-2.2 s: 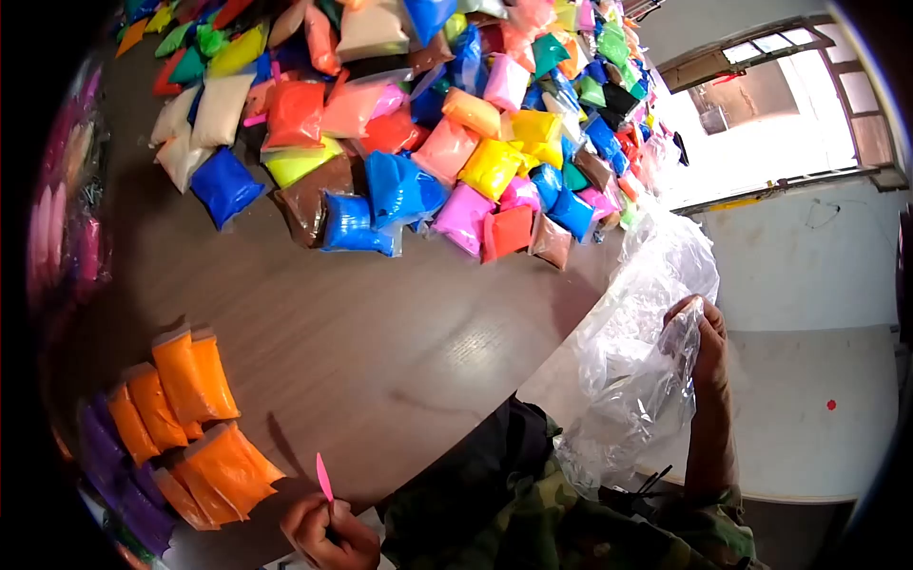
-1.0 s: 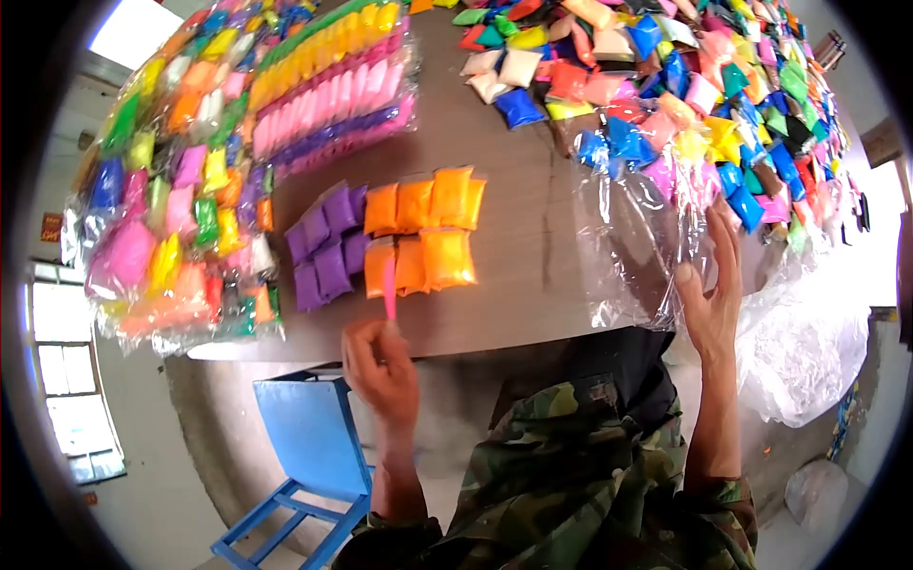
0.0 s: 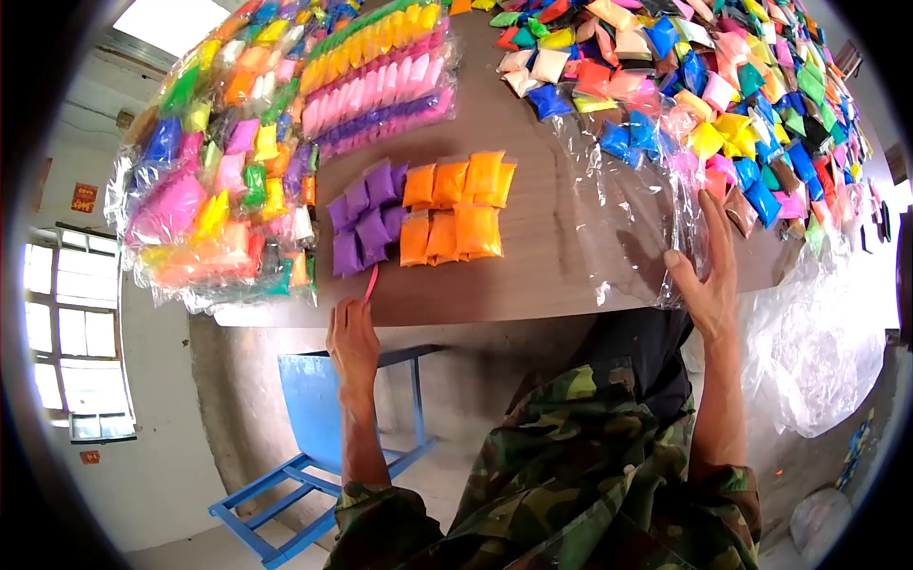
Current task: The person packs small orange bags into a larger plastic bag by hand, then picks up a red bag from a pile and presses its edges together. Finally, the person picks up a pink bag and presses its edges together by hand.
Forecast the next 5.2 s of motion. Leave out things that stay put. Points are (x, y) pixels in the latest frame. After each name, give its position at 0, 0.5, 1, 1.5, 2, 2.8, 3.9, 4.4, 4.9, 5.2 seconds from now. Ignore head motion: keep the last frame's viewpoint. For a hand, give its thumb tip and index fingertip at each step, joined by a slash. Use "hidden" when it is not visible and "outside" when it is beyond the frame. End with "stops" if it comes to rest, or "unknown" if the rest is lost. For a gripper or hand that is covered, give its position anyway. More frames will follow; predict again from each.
clear plastic bag: (635, 214) (630, 217) (629, 213) (639, 201) (637, 181) (634, 187) (625, 206) (630, 202) (633, 192) (631, 186)
small orange bag: hidden hidden (527, 208) (657, 248) (671, 246) (696, 257) (688, 260) stops
small orange bag: hidden hidden hidden hidden hidden hidden (458, 231) (484, 213) (687, 239) (691, 241)
left hand: (367, 306)/(364, 304) (457, 219)/(441, 189) (516, 213)/(511, 189) (628, 262)/(637, 241) (655, 257)/(666, 240) (660, 264)/(689, 245) (466, 222)/(458, 203) (469, 227)/(472, 190) (666, 241)/(664, 228) (677, 252)/(680, 237)
right hand: (670, 253)/(703, 194) (665, 258)/(698, 196) (669, 262)/(699, 204) (699, 245)/(704, 208) (692, 193)/(685, 168) (720, 224)/(712, 208) stops

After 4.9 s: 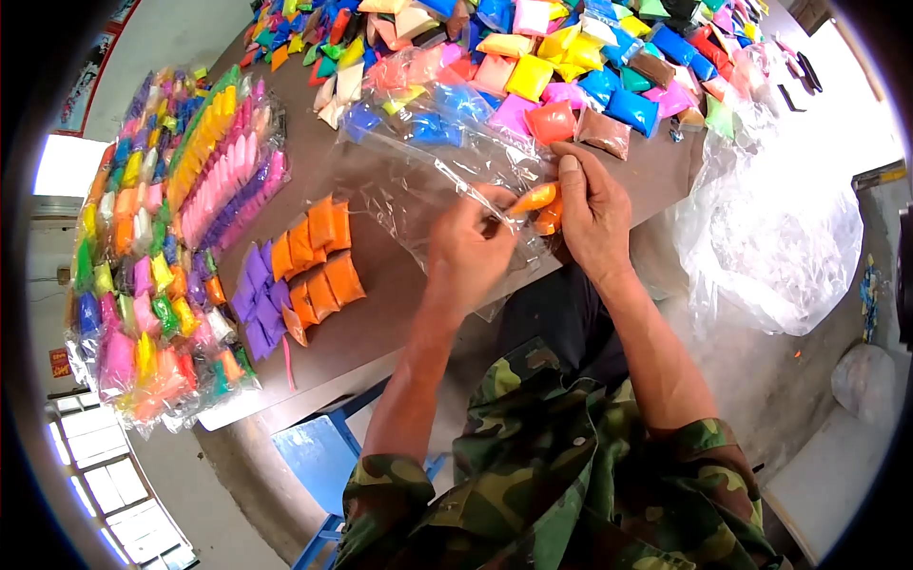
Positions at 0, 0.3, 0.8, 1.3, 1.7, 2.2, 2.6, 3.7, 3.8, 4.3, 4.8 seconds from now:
small orange bag: (344, 279) (344, 279) (344, 277) (374, 268) (477, 184) (498, 199) (527, 180) stops
small orange bag: (294, 326) (294, 326) (294, 326) (294, 326) (294, 326) (294, 326) (294, 326) (294, 326) (295, 326) (301, 322) (505, 174)
left hand: (510, 211)/(502, 198) (531, 216)/(527, 199) (364, 264)/(344, 254) (358, 270)/(346, 238) (452, 200)/(445, 175) (487, 201)/(485, 170) (506, 201)/(500, 181) (341, 266)/(334, 252) (289, 295)/(284, 280) (279, 319)/(276, 316) (470, 192)/(462, 183)
right hand: (565, 162)/(557, 150) (562, 164)/(555, 154) (556, 167)/(556, 152) (557, 167)/(555, 154) (556, 169)/(555, 155) (554, 171)/(555, 156) (555, 166)/(554, 154) (552, 171)/(554, 151) stops

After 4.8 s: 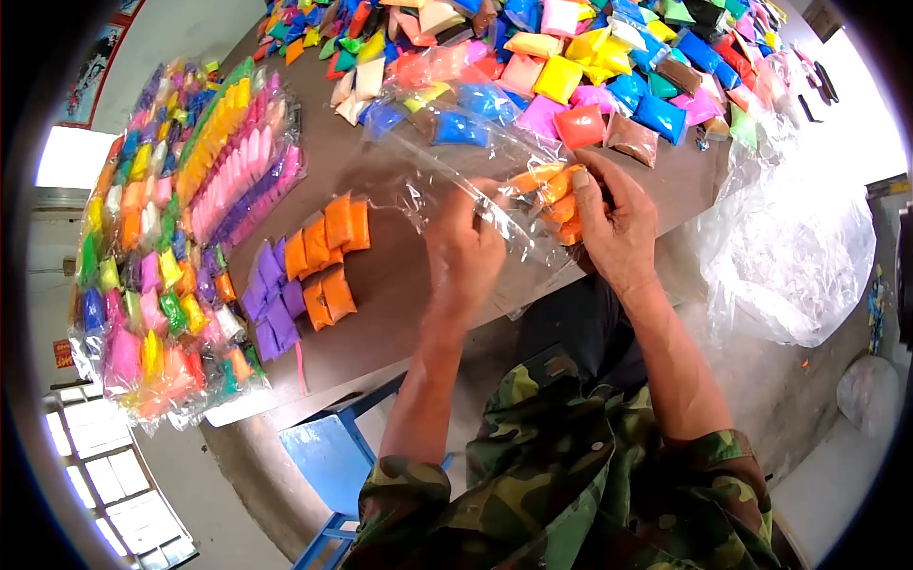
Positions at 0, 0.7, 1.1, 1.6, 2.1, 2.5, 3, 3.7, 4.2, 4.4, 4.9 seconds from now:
small orange bag: (338, 294) (338, 294) (338, 294) (333, 289) (456, 198) (518, 162) (541, 155) stops
small orange bag: (318, 305) (318, 305) (318, 305) (318, 305) (318, 305) (318, 305) (318, 305) (318, 305) (314, 300) (315, 296) (469, 164)
left hand: (498, 196)/(490, 186) (514, 205)/(518, 190) (448, 236)/(441, 213) (337, 290)/(320, 275) (431, 200)/(434, 181) (493, 187)/(490, 162) (518, 179)/(517, 159) (524, 183)/(516, 161) (324, 293)/(307, 288) (320, 295)/(306, 284) (443, 172)/(442, 163)

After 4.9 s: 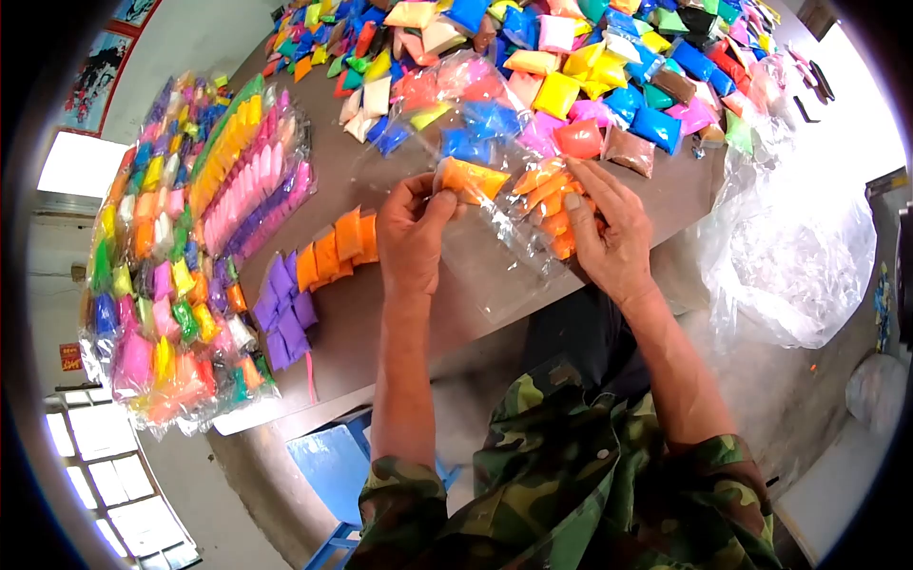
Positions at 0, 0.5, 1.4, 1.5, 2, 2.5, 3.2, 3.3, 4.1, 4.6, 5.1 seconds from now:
clear plastic bag: (481, 188) (489, 170) (478, 193) (480, 195) (478, 202) (481, 200) (487, 196) (486, 196) (483, 199) (483, 188) (479, 205)
small orange bag: (565, 247) (565, 244) (565, 266) (565, 267) (563, 265) (563, 268) (562, 268) (562, 268) (562, 265) stops
small orange bag: (556, 225) (557, 223) (557, 245) (555, 246) (554, 244) (554, 245) (553, 245) (553, 246) (553, 244) (550, 242) (546, 240)
small orange bag: (551, 205) (552, 203) (551, 226) (550, 225) (550, 224) (550, 226) (548, 225) (547, 226) (546, 224) (543, 224) (537, 225)
small orange bag: (545, 190) (548, 187) (546, 210) (544, 209) (544, 209) (544, 209) (542, 209) (541, 210) (540, 208) (539, 207) (529, 211)
small orange bag: (536, 175) (545, 163) (540, 191) (540, 192) (537, 193) (544, 189) (541, 187) (539, 187) (533, 184) (522, 182) (504, 185)
small orange bag: (472, 180) (522, 166) (529, 175) (528, 175) (527, 174) (529, 173) (527, 173) stops
small orange bag: (348, 235) (348, 235) (348, 235) (348, 235) (346, 230) (343, 225) (450, 192) (449, 187) (494, 160) (523, 163) (528, 159)
left hand: (447, 188)/(447, 179) (496, 195)/(493, 177) (492, 207)/(503, 176) (493, 205)/(504, 175) (382, 235)/(376, 212) (356, 231)/(338, 222) (449, 205)/(435, 184) (453, 199)/(441, 178) (483, 179)/(475, 162) (495, 179)/(498, 157) (498, 192)/(510, 155)
right hand: (573, 200)/(572, 163) (574, 201)/(576, 149) (576, 221)/(562, 159) (576, 220)/(561, 160) (570, 215)/(559, 163) (575, 219)/(562, 163) (575, 219)/(562, 164) (573, 220)/(560, 163) (566, 219)/(561, 166) (567, 218)/(561, 149) (546, 185)/(547, 130)

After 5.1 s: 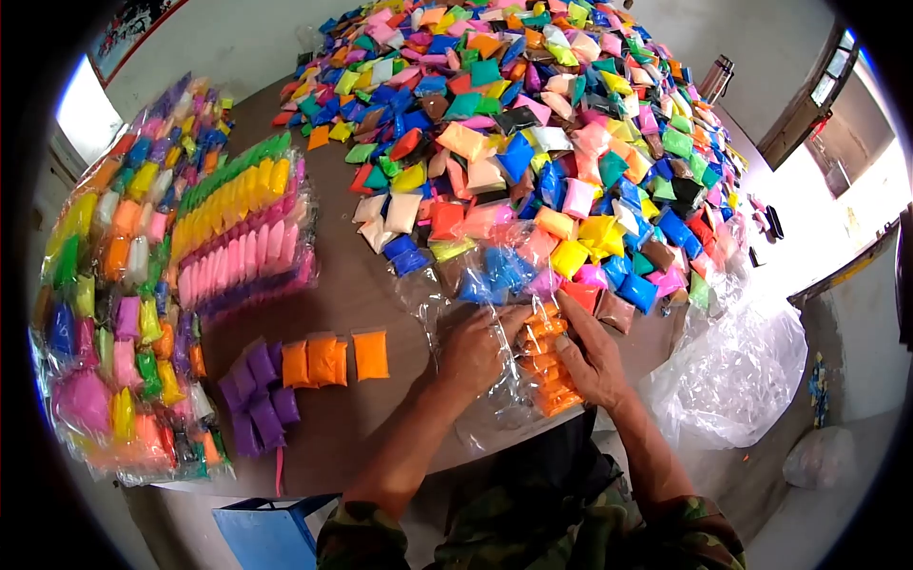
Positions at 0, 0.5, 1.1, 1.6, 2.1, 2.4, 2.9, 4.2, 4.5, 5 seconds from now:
clear plastic bag: (496, 349) (508, 344) (516, 355) (506, 351) (509, 350) (511, 352) (516, 341) (493, 361) (488, 364) (487, 369)
small orange bag: (559, 403) (562, 405) (567, 406) (565, 406) (568, 406) (568, 405) (568, 404) (555, 423) stops
small orange bag: (551, 386) (557, 389) (560, 391) (558, 391) (562, 389) (561, 390) (560, 388) (544, 408) stops
small orange bag: (545, 373) (553, 375) (554, 377) (553, 375) (556, 374) (554, 375) (553, 374) (537, 394) stops
small orange bag: (539, 361) (548, 362) (549, 363) (547, 362) (550, 361) (549, 363) (547, 360) (530, 381) stops
small orange bag: (538, 346) (545, 349) (546, 349) (546, 349) (550, 348) (549, 348) (546, 345) (528, 366) stops
small orange bag: (542, 329) (546, 335) (547, 333) (550, 334) (551, 333) (550, 333) (547, 328) (528, 350) stops
small orange bag: (539, 313) (547, 323) (544, 319) (547, 321) (549, 319) (548, 319) (546, 313) (530, 337) stops
small orange bag: (371, 355) (371, 355) (371, 355) (382, 348) (397, 364) (438, 312) (525, 300) (516, 322) stops
left hand: (507, 337)/(525, 307) (512, 330)/(532, 309) (456, 332)/(460, 310) (386, 356)/(381, 335) (387, 362)/(387, 337) (419, 324)/(412, 307) (504, 311)/(506, 297) (496, 337)/(506, 322) (488, 338)/(497, 313) (348, 354)/(327, 342)
right hand: (558, 342)/(564, 295) (565, 351)/(561, 309) (566, 350)/(561, 312) (567, 350)/(565, 313) (569, 349)/(566, 312) (568, 349)/(564, 311) (566, 350)/(565, 303) (539, 365)/(538, 315) stops

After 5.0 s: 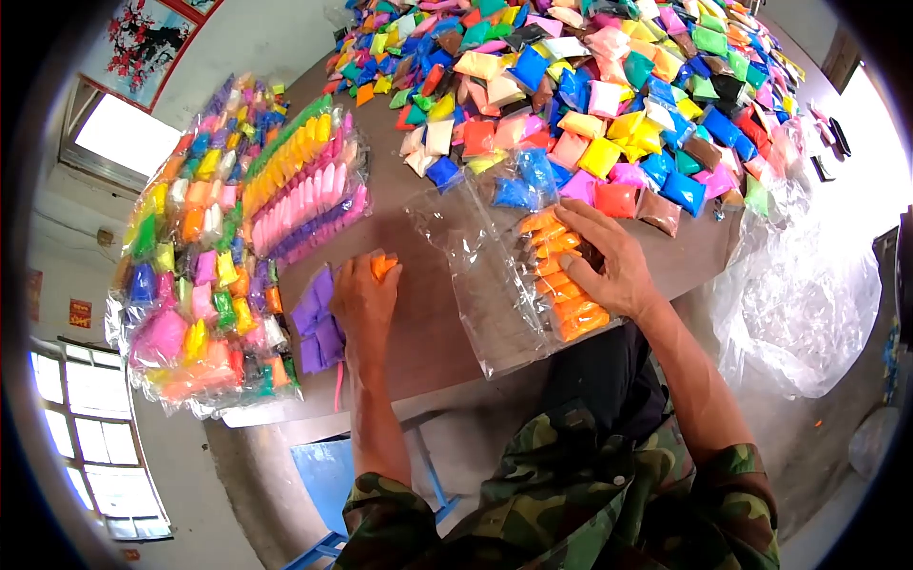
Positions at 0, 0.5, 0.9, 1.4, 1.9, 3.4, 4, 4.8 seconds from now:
clear plastic bag: (514, 266) (519, 263) (524, 259) (522, 259) (521, 257) (536, 257) (519, 269) (524, 261)
small orange bag: (538, 221) (541, 218) (539, 215) (536, 209) (538, 212) (557, 215) (548, 222) (549, 217)
small orange bag: (382, 266) (449, 245) (497, 228) (496, 217) (514, 201) (540, 204) stops
small orange bag: hidden (354, 281) (354, 281) (354, 281) (354, 281) (354, 281) (355, 280) (482, 262)
left hand: (394, 266)/(374, 258) (432, 249)/(424, 226) (483, 233)/(477, 224) (479, 205)/(477, 201) (489, 204)/(490, 196) (509, 229)/(516, 209) (359, 284)/(348, 272) (477, 266)/(472, 246)

